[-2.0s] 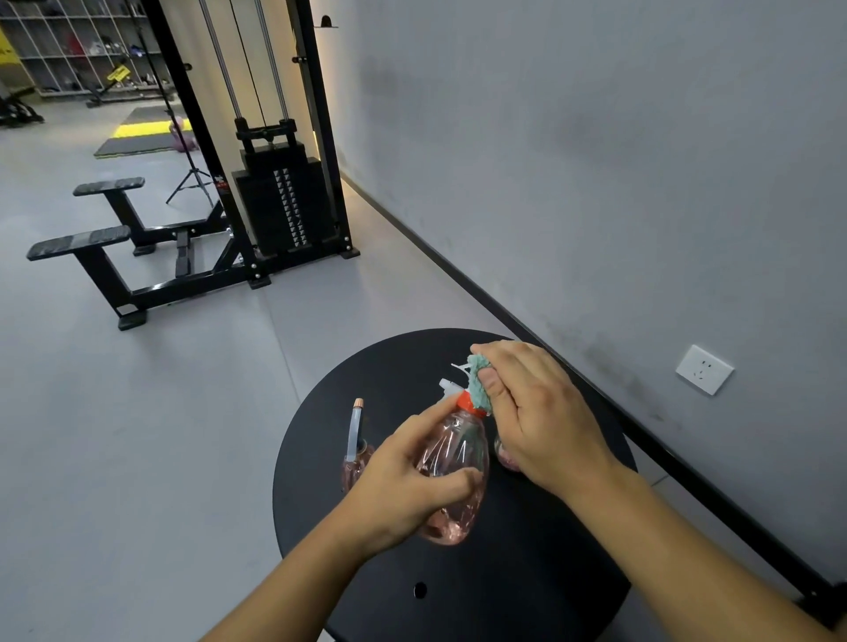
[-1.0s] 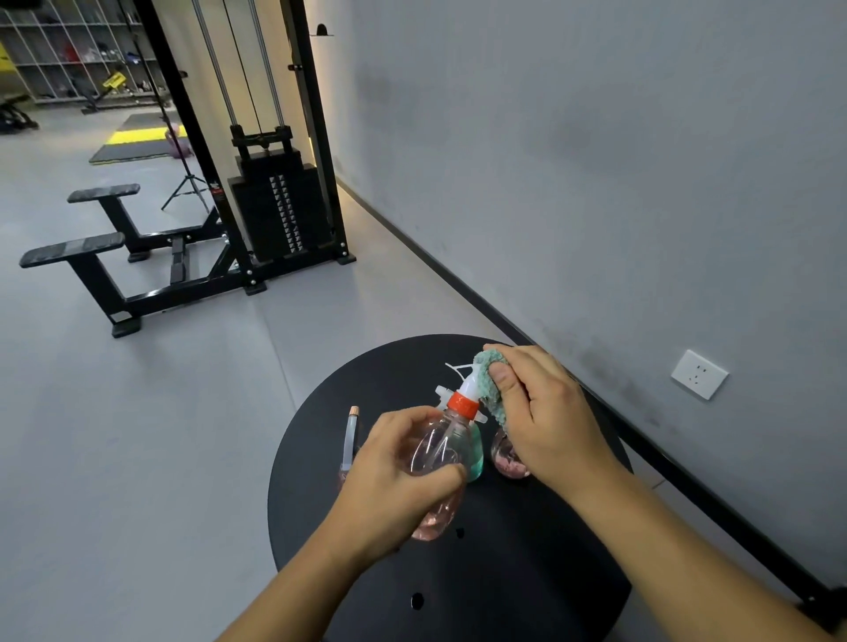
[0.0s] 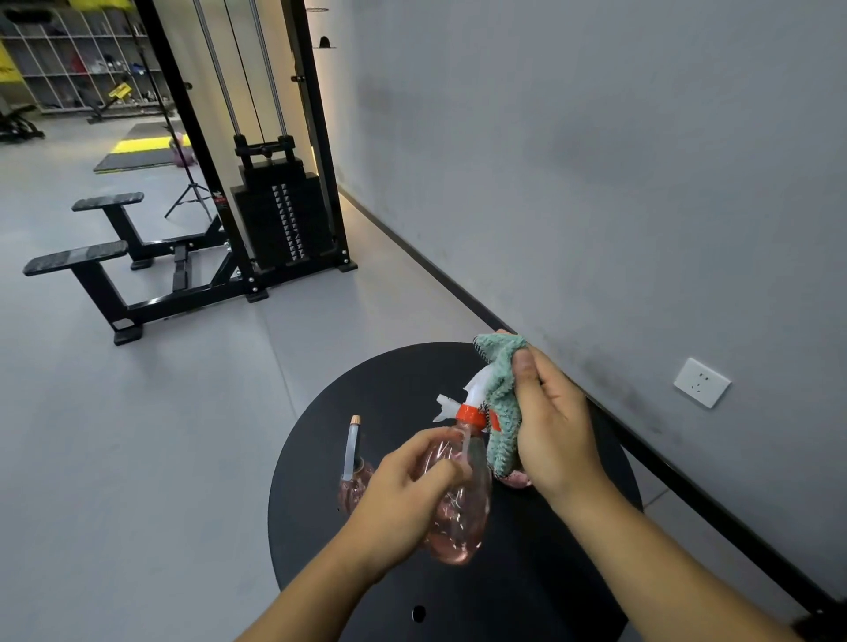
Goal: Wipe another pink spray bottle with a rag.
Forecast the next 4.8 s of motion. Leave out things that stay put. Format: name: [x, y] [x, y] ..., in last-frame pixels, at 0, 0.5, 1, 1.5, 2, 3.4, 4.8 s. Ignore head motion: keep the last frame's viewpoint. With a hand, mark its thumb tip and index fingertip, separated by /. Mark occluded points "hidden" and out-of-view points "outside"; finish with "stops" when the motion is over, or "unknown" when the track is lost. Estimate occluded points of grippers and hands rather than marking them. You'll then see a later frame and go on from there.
pink spray bottle with orange trigger: [463, 474] [469, 478] [465, 474] [454, 480] [453, 473] [445, 480] [422, 464]
mint green knitted rag: [503, 397] [500, 398] [500, 407] [493, 409] [485, 403] [489, 419] [492, 417]
left hand: [465, 471]/[476, 438] [468, 464]/[471, 451] [487, 491]/[463, 453] [456, 459]/[471, 433] [479, 487]/[463, 440] [468, 454]/[458, 428] [419, 414]/[432, 408]
right hand: [521, 353]/[483, 349] [507, 361]/[483, 339] [505, 370]/[477, 356] [500, 372]/[483, 344] [494, 373]/[481, 344] [497, 381]/[487, 351] [504, 392]/[491, 365]

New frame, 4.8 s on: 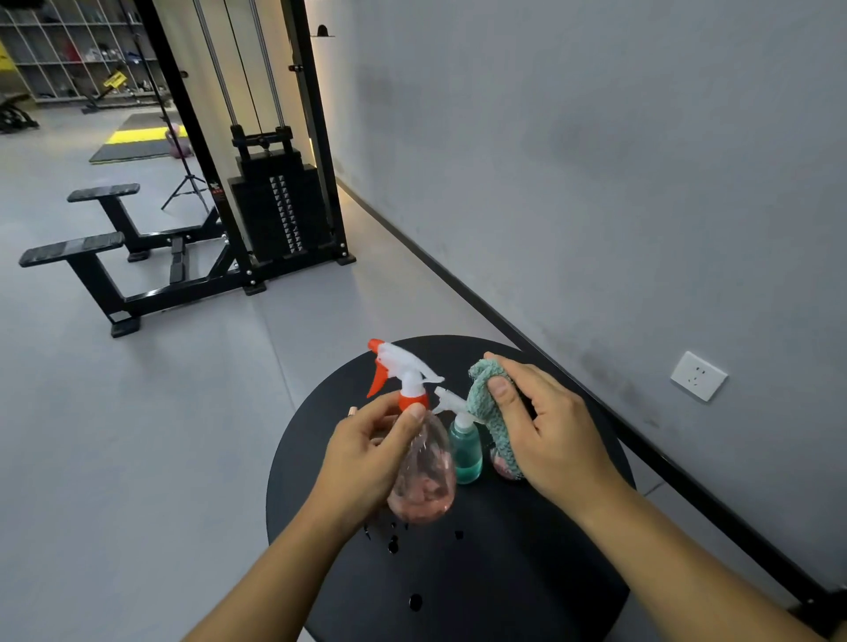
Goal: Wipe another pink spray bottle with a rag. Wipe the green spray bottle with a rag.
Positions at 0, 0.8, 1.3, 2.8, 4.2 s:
pink spray bottle with orange trigger: [420, 454] [411, 458] [428, 475] [408, 458] [408, 458]
green spray bottle with white trigger: [463, 443] [463, 443] [463, 443] [471, 442] [480, 428]
mint green knitted rag: [490, 408] [487, 421] [502, 418] [518, 413] [537, 408]
left hand: [416, 404]/[429, 399] [408, 423]/[417, 412] [420, 453]/[429, 453] [480, 469]/[462, 447] [468, 414]/[464, 389]
right hand: [501, 383]/[489, 356] [503, 426]/[488, 387] [518, 417]/[507, 384] [530, 402]/[520, 372] [552, 386]/[540, 361]

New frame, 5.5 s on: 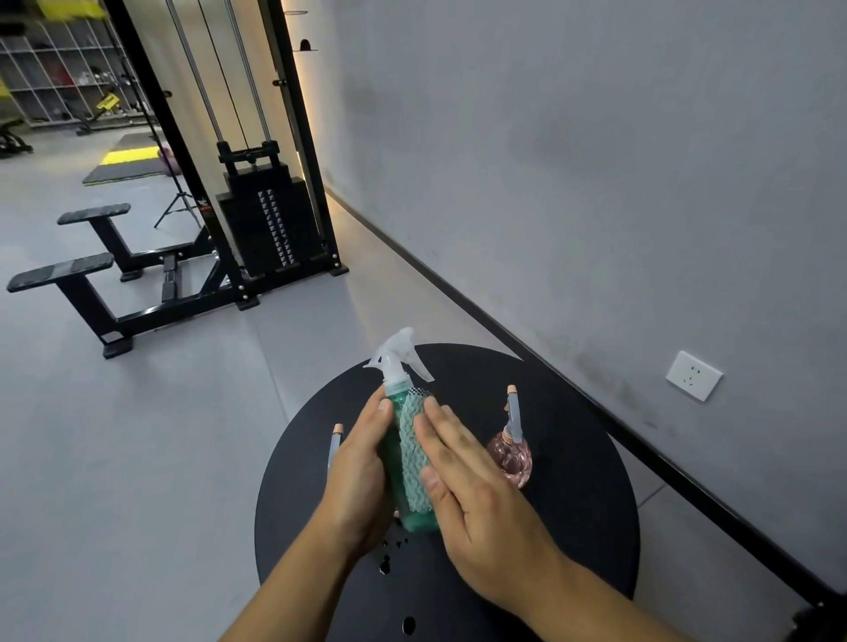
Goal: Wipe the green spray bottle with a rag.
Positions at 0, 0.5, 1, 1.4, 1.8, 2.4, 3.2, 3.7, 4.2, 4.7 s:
left hand: [391, 403]/[419, 392] [382, 392]/[408, 386] [398, 402]/[425, 394] [393, 403]/[422, 398] [393, 401]/[421, 396] [393, 378]/[408, 385] [383, 387]/[418, 391] [372, 385]/[404, 380] [374, 380]/[399, 394] [396, 382]/[408, 403]
right hand: [428, 467]/[415, 411] [429, 456]/[419, 401] [427, 455]/[415, 400] [426, 457]/[414, 404] [433, 452]/[421, 399] [426, 464]/[422, 406] [421, 476]/[412, 411] [418, 491]/[411, 421] [419, 482]/[414, 414] [418, 483]/[417, 415]

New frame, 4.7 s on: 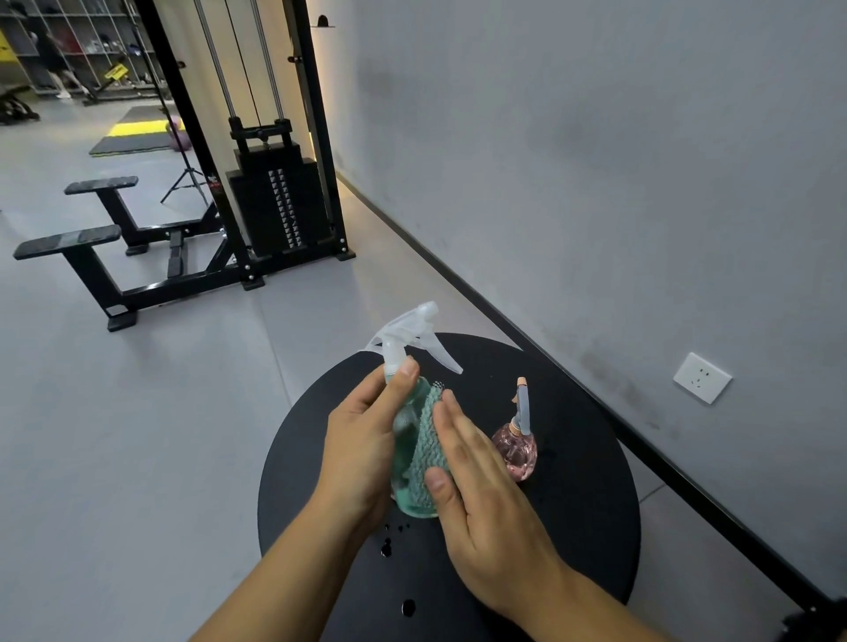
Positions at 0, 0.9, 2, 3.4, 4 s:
green spray bottle with white trigger: [409, 424] [403, 440] [399, 435] stops
left hand: [416, 366]/[425, 389] [388, 372]/[406, 373] [384, 366]/[405, 375] [396, 359]/[408, 360] [395, 352]/[404, 363]
right hand: [433, 468]/[435, 400] [429, 469]/[427, 403] [425, 486]/[421, 418] [429, 469]/[425, 405] [425, 468]/[426, 401]

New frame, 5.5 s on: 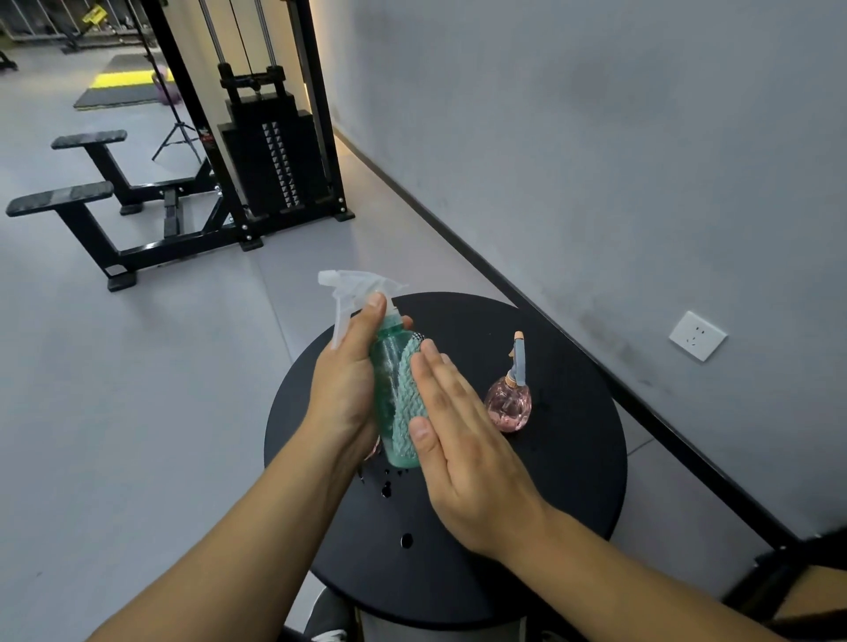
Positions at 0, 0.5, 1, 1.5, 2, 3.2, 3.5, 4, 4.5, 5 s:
mint green knitted rag: [408, 394] [405, 392] [416, 386] [402, 405] [409, 390] [407, 391] [410, 395] [410, 390] [409, 386] [421, 383]
left hand: [386, 298]/[404, 326] [378, 300]/[402, 326] [396, 307]/[406, 332] [387, 313]/[411, 337] [388, 301]/[403, 330] [412, 313]/[416, 339] [391, 305]/[406, 333] [406, 312]/[406, 333] [381, 312]/[405, 325] [398, 301]/[408, 322]
right hand: [419, 418]/[418, 354] [418, 415]/[417, 353] [427, 401]/[428, 341] [412, 420]/[409, 359] [416, 406]/[422, 343] [410, 408]/[420, 341] [412, 414]/[422, 348] [414, 407]/[421, 343] [412, 403]/[417, 339] [419, 398]/[431, 334]

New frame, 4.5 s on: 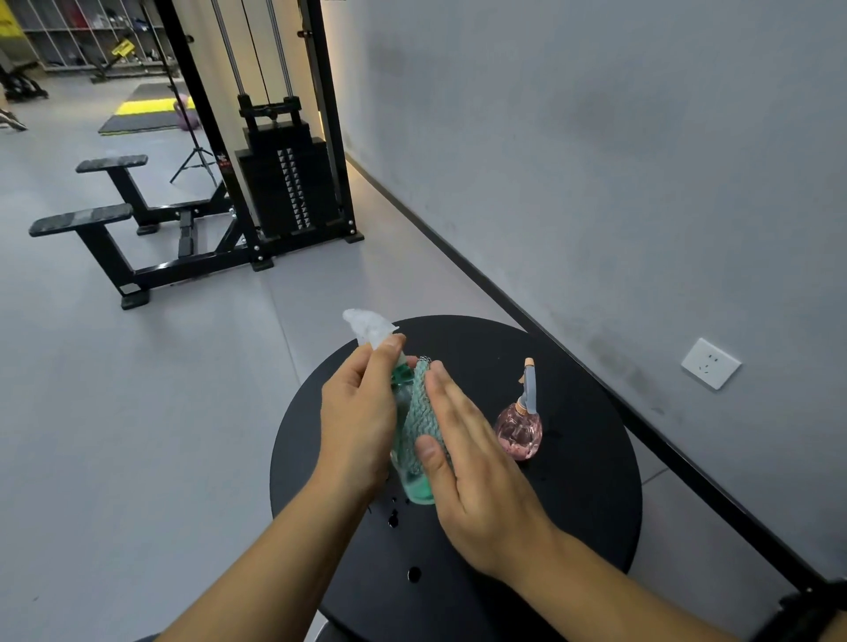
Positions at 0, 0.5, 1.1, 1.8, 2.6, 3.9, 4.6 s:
green spray bottle with white trigger: [406, 417] [412, 403] [417, 415] [426, 412] [425, 413] [457, 408] [456, 414]
mint green knitted rag: [422, 417] [434, 413] [432, 419] [442, 420] [442, 419] [487, 408] [510, 369]
left hand: [395, 341]/[418, 354] [412, 331]/[422, 351] [412, 340]/[427, 338] [413, 335]/[429, 326] [426, 340]/[438, 336] [444, 435]/[459, 349] [469, 450]/[462, 392]
right hand: [424, 434]/[430, 369] [432, 429]/[444, 364] [435, 426]/[442, 371] [446, 425]/[447, 373] [449, 424]/[445, 380] [495, 387]/[481, 350] [541, 345]/[507, 338]

